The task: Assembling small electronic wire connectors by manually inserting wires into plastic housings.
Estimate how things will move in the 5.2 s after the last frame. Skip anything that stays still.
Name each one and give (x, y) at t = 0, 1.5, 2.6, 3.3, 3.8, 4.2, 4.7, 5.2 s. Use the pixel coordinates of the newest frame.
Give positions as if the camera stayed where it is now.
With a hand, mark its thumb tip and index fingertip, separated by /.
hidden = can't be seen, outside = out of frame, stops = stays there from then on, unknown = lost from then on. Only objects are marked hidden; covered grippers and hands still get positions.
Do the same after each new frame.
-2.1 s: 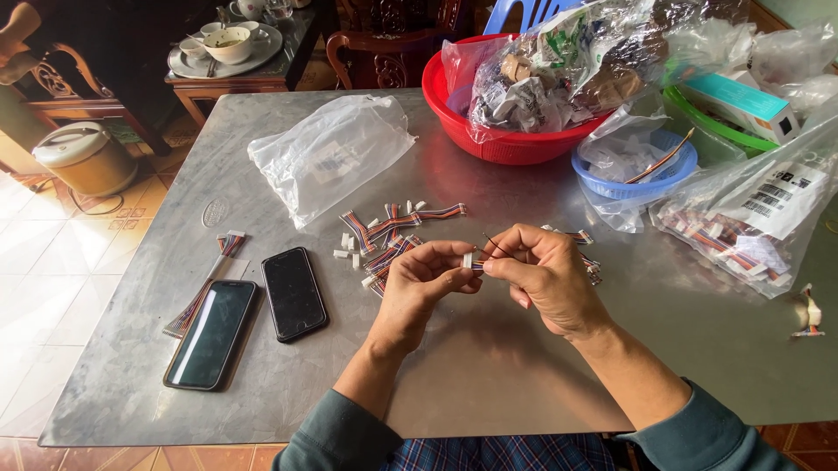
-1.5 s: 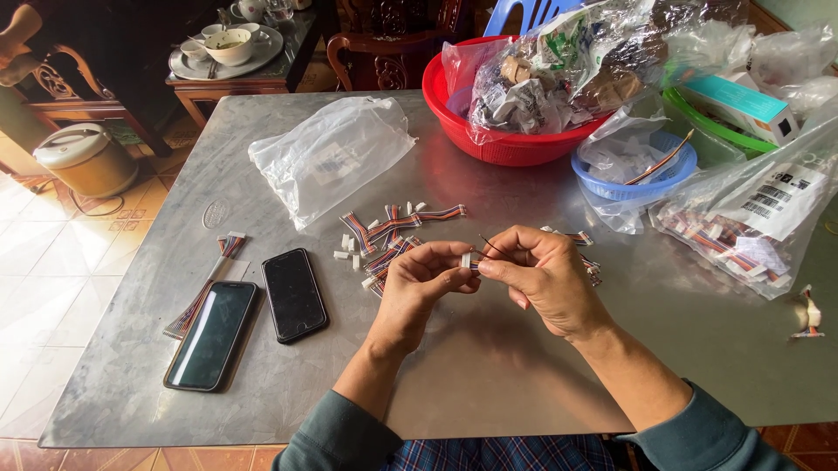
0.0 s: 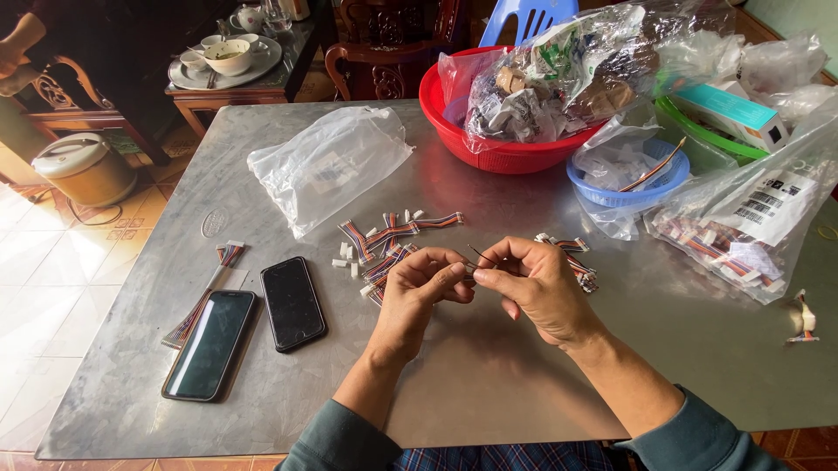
right hand: (473, 275)/(476, 270) (479, 272)/(490, 273) (476, 275)/(479, 267) (473, 272)/(476, 272) (484, 272)/(493, 274) stops

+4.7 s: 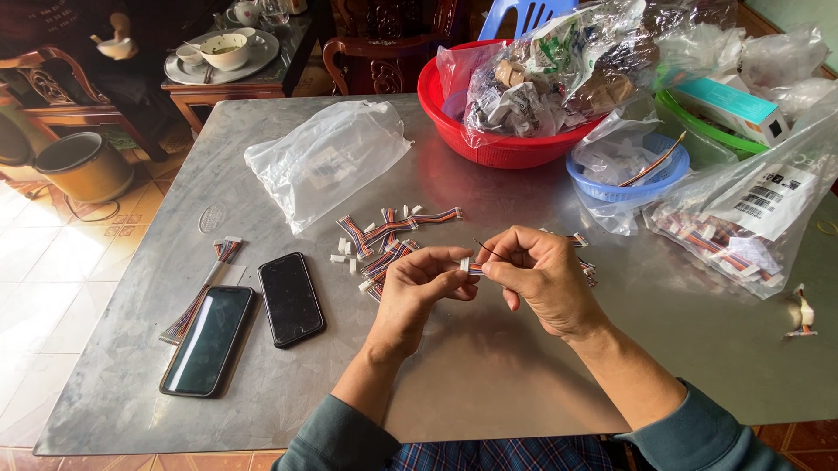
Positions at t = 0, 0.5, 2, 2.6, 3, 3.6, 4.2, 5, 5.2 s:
right hand: (485, 272)/(492, 272) (482, 270)/(491, 271) (478, 271)/(483, 274) (473, 270)/(479, 274) (478, 259)/(481, 259) (474, 270)/(477, 269) (489, 271)/(491, 274) (481, 272)/(483, 270) (481, 273)/(482, 271)

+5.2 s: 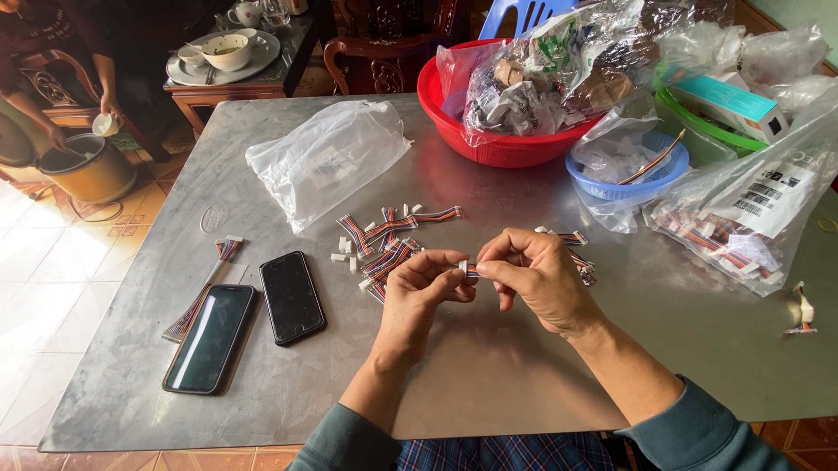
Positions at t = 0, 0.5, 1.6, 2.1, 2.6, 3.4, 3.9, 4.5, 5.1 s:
multicolored wire harness with white connectors: (471, 270) (470, 270) (467, 260) (540, 240) hidden hidden hidden hidden hidden
multicolored ribbon wire bundle: (436, 215) (436, 215) (436, 215) (436, 215) (429, 225) (478, 244) (485, 252) (487, 253) (480, 280)
left hand: (462, 273)/(465, 258) (462, 274)/(465, 258) (458, 255)/(463, 256) (367, 243)/(375, 228) (376, 242)/(384, 229) (482, 276)/(473, 273) (481, 281)/(480, 280) (482, 288)/(482, 288) (472, 271)/(466, 266)
right hand: (480, 270)/(481, 269) (476, 271)/(479, 273) (475, 263)/(474, 268) (545, 239)/(551, 231) (448, 234)/(440, 228) (479, 270)/(475, 261) (467, 273)/(473, 273) (465, 272)/(473, 277) (455, 280)/(466, 287)

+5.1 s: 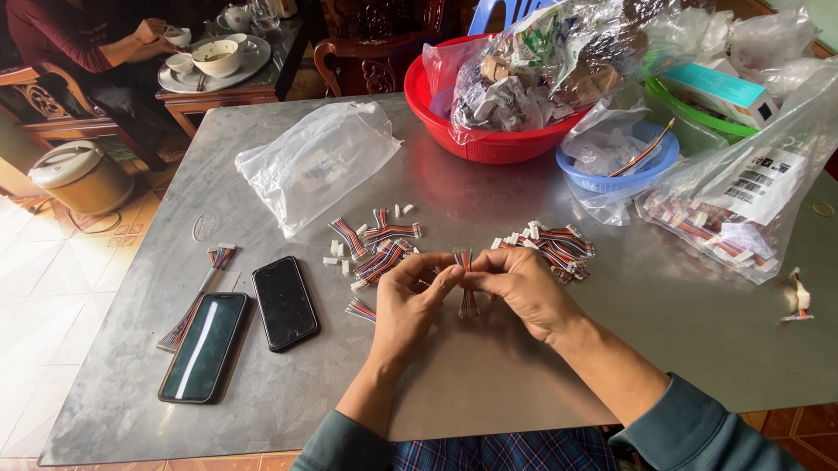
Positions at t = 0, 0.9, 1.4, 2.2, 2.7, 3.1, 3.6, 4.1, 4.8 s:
multicolored ribbon wire bundle: (465, 281) (467, 276) (470, 262) (465, 254) (462, 253) (482, 247) (491, 242) (485, 246) (479, 252)
left hand: (460, 272)/(455, 268) (467, 274)/(464, 281) (481, 292)/(476, 295) (471, 283)/(463, 281) (459, 274)/(458, 273) (417, 286)/(414, 271) (383, 296)/(374, 300) (389, 269)/(391, 267) (449, 263)/(450, 258)
right hand: (443, 282)/(454, 289) (457, 269)/(474, 285) (455, 260)/(469, 273) (459, 270)/(462, 270) (461, 263)/(465, 266) (472, 245)/(472, 245) (478, 246)/(477, 242) (473, 261)/(474, 259) (473, 267)/(478, 264)

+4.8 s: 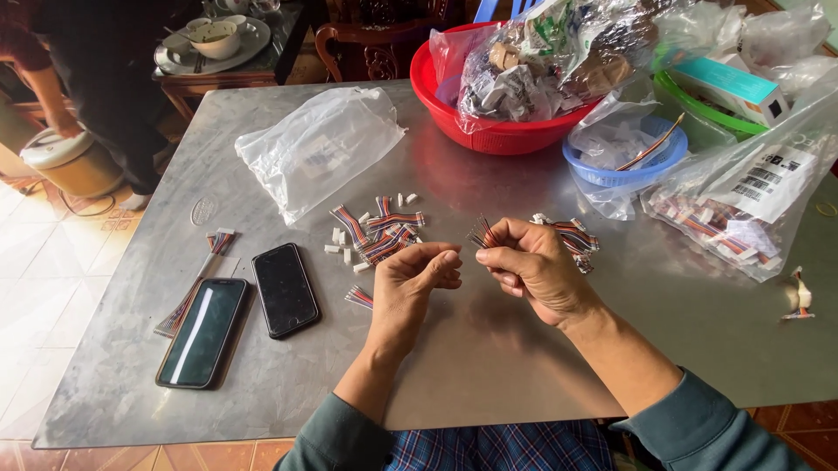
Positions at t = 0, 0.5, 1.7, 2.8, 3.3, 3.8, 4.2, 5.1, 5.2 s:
multicolored ribbon wire bundle: (488, 241) (480, 247) (484, 248) (481, 250) (472, 257) (475, 250) (487, 245) stops
left hand: (455, 251)/(456, 247) (454, 254)/(457, 251) (449, 256)/(453, 234) (457, 260)/(457, 236) (459, 267)/(455, 249) (453, 253)/(454, 251) (460, 270)/(461, 246) stops
right hand: (479, 256)/(484, 253) (467, 264)/(475, 260) (469, 263)/(472, 257) (468, 263)/(468, 258) (461, 271)/(463, 271) (464, 256)/(467, 260) (474, 259)/(477, 255) (475, 266)/(481, 265) (475, 265)/(481, 264)

